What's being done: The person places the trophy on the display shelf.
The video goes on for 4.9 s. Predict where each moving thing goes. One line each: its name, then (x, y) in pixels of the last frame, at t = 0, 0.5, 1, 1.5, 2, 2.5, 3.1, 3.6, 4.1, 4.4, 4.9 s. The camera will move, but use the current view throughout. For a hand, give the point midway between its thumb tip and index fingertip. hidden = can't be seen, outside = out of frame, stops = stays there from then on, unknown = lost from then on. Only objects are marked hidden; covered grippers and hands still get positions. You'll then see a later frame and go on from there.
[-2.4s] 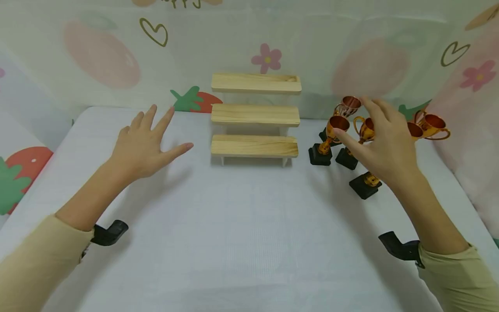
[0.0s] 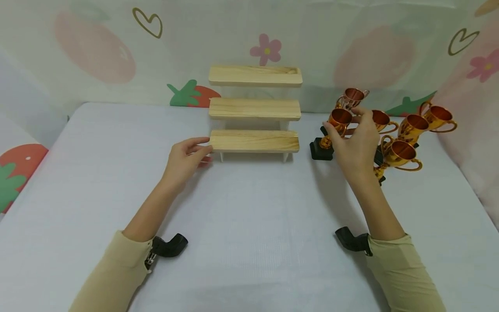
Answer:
gold trophy with black base: (331, 133) (331, 134) (328, 132) (327, 133) (325, 133) (329, 128) (330, 117) (332, 101) (319, 88) (309, 80) (292, 65)
right hand: (329, 118) (329, 118) (326, 118) (325, 119) (323, 117) (328, 113) (331, 102) (333, 86) (321, 70) (311, 61) (295, 46)

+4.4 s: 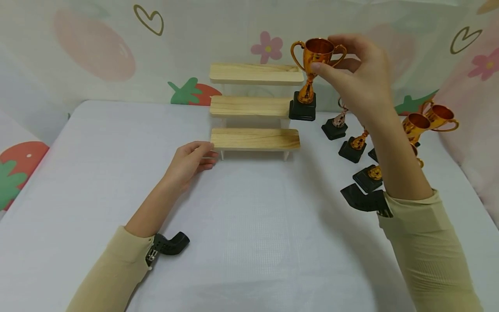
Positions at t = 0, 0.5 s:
gold trophy with black base: (311, 78) (294, 63)
right hand: (313, 59) (296, 44)

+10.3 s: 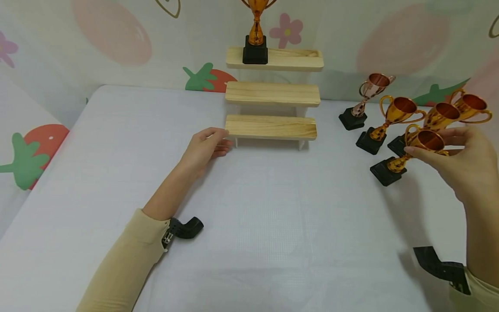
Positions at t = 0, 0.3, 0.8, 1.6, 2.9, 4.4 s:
gold trophy with black base: (408, 156) (407, 156) (403, 153) (395, 149) (369, 130) (356, 79)
right hand: (411, 145) (406, 141) (398, 134) (395, 132) (369, 115) (360, 60)

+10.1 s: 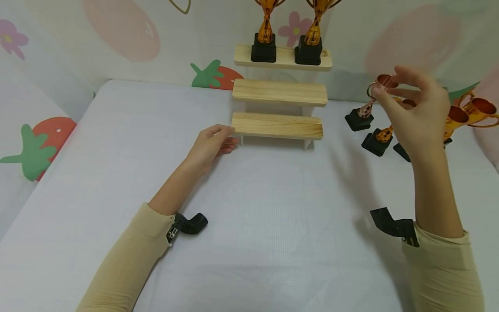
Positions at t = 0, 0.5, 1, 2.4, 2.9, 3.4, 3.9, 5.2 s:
gold trophy with black base: (393, 127) (393, 127) (393, 127) (393, 127) (393, 127) (390, 126) (390, 126) (373, 126)
right hand: (371, 84) (374, 95) (378, 100) (408, 99) (403, 104) (389, 108) (390, 109) (372, 109)

